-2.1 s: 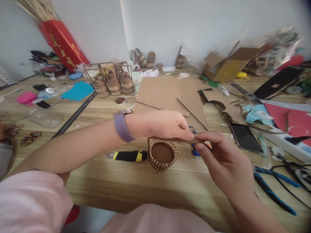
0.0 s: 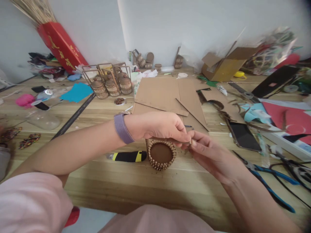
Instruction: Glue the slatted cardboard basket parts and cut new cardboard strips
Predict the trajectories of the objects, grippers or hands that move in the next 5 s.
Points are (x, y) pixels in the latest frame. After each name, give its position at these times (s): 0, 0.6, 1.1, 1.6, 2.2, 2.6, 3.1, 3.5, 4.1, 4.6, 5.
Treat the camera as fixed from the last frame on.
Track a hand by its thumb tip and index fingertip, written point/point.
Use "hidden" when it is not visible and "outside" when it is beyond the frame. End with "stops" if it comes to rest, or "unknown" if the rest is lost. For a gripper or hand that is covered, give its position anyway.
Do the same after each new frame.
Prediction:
slatted cardboard basket with long handle strip: (161, 159) (162, 159) (161, 159) (163, 148) (160, 144) stops
slatted cardboard ring: (162, 153) (162, 153) (162, 153) (162, 153) (162, 143) stops
narrow cardboard strip: (192, 115) (192, 115) (192, 115) (192, 115) (192, 115) (191, 113) (188, 113) (206, 132) (194, 133) (195, 136) (196, 135)
left hand: (192, 144)/(182, 149) (193, 145)/(187, 148) (193, 142)/(187, 147) (181, 170)/(185, 172) (176, 154)/(175, 156) (175, 154)/(172, 159) (176, 154)/(172, 159) (175, 154)/(171, 159) (176, 155)/(171, 160) stops
right hand: (189, 141)/(183, 144) (190, 145)/(180, 147) (192, 143)/(182, 144) (191, 143)/(182, 141) (188, 146)/(183, 143) (193, 119)/(193, 121) (200, 121)/(202, 124) (186, 157)/(186, 157) (174, 159)/(175, 158) stops

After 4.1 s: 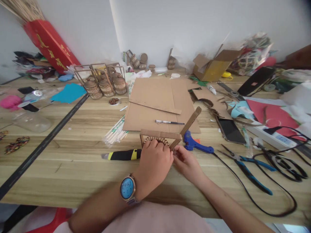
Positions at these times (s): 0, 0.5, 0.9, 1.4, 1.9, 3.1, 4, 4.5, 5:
narrow cardboard strip: (186, 129) (187, 131) (187, 131) (188, 132) (193, 135) hidden (179, 131) (178, 131) (175, 131)
right hand: (168, 154)/(169, 154) (170, 155)/(169, 154) (170, 155)/(168, 154) (170, 155)/(170, 156) (205, 133)/(203, 125) unknown

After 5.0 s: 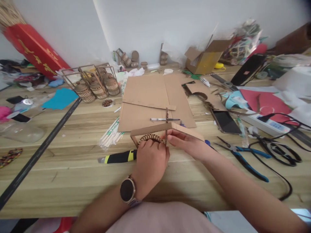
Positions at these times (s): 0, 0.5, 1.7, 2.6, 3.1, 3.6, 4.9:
slatted cardboard basket with long handle strip: (150, 140) (151, 139) (150, 155) stops
narrow cardboard strip: (167, 128) (154, 129) (179, 136) (210, 151) (196, 150) (191, 150) (181, 159)
black-handled scissors: (279, 150) (279, 150) (279, 150) (279, 150) (275, 157) (269, 167) (216, 168)
left hand: (164, 146)/(163, 152) (166, 147)/(165, 151) (179, 142)/(177, 151) (197, 163)/(199, 166) (194, 160)/(193, 164) (191, 155)/(190, 162) (192, 160)/(190, 168)
right hand: (166, 135)/(164, 139) (166, 136)/(167, 142) (187, 136)/(187, 141) (271, 145)/(269, 151) unknown

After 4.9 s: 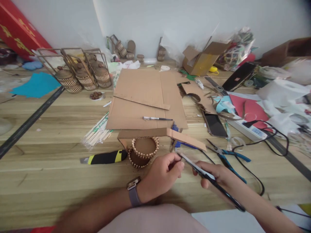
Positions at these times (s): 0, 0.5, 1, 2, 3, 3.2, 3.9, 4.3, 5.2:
slatted cardboard basket with long handle strip: (141, 158) (141, 158) (141, 158) (141, 158) (141, 158) (141, 158) (146, 142) (144, 143) (142, 143)
slatted cardboard ring: (145, 145) (145, 145) (145, 145) (145, 145) (148, 118) stops
narrow cardboard strip: (171, 162) (187, 183) (192, 194) (143, 175) hidden hidden hidden hidden hidden
black-handled scissors: (207, 176) (197, 115) (194, 119) stops
blue hot glue gun: (177, 138) (177, 138) (179, 141) (192, 136) (190, 135) (189, 135) (186, 132) (175, 151) (164, 166)
left hand: (183, 164)/(180, 171) (194, 187)/(194, 188) (198, 199)/(199, 198) (140, 179)/(144, 182) (146, 135)/(149, 134) (153, 142)/(151, 138) (139, 152)/(141, 154) (136, 147)/(139, 149) (135, 148)/(141, 149)
right hand: (195, 181)/(197, 180) (193, 117)/(195, 113) (186, 147)/(181, 138) (194, 136)/(196, 145) (189, 140)/(186, 142) (188, 141)/(186, 143) (184, 137)/(180, 138) (182, 158)/(177, 156) (169, 165)/(169, 165)

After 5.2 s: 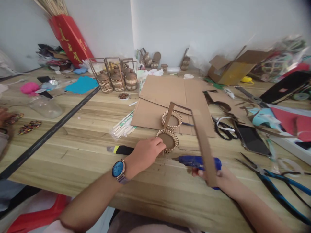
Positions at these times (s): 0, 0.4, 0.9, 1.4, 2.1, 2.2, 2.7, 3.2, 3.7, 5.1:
blue hot glue gun: (199, 162) (195, 163) (194, 160) (191, 162) (195, 164) (195, 164) (194, 166) (192, 171) (197, 168) (197, 164)
right hand: (196, 170)/(194, 172) (191, 171)/(188, 171) (185, 167)/(187, 165) (184, 168)/(185, 167) (186, 167)/(185, 166) (186, 167)/(185, 166) (188, 168)/(187, 168) (193, 170)/(189, 167) (189, 168)/(189, 168) (186, 164)/(192, 170)

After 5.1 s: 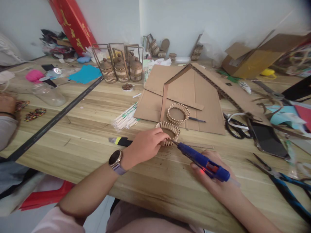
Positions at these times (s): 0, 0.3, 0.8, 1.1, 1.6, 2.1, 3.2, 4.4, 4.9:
narrow cardboard strip: hidden hidden hidden hidden hidden hidden hidden (162, 147) (160, 161)
blue hot glue gun: (203, 162) (203, 162) (204, 162) (205, 162) (199, 167) (197, 165) (197, 165) (219, 135) (219, 135)
left hand: (158, 141)/(167, 141) (157, 141)/(167, 141) (158, 141)/(167, 141) (159, 139)/(166, 140) (159, 138)/(165, 138) (158, 138)/(166, 138) (159, 138)/(166, 139) (169, 147)/(173, 143) (164, 130)/(162, 128)
right hand: (191, 161)/(198, 168) (192, 162)/(199, 168) (192, 161)/(200, 168) (195, 162)/(200, 165) (190, 167)/(197, 170) (189, 166)/(196, 170) (190, 164)/(199, 171) (237, 144)/(234, 143) (161, 170)/(163, 171)

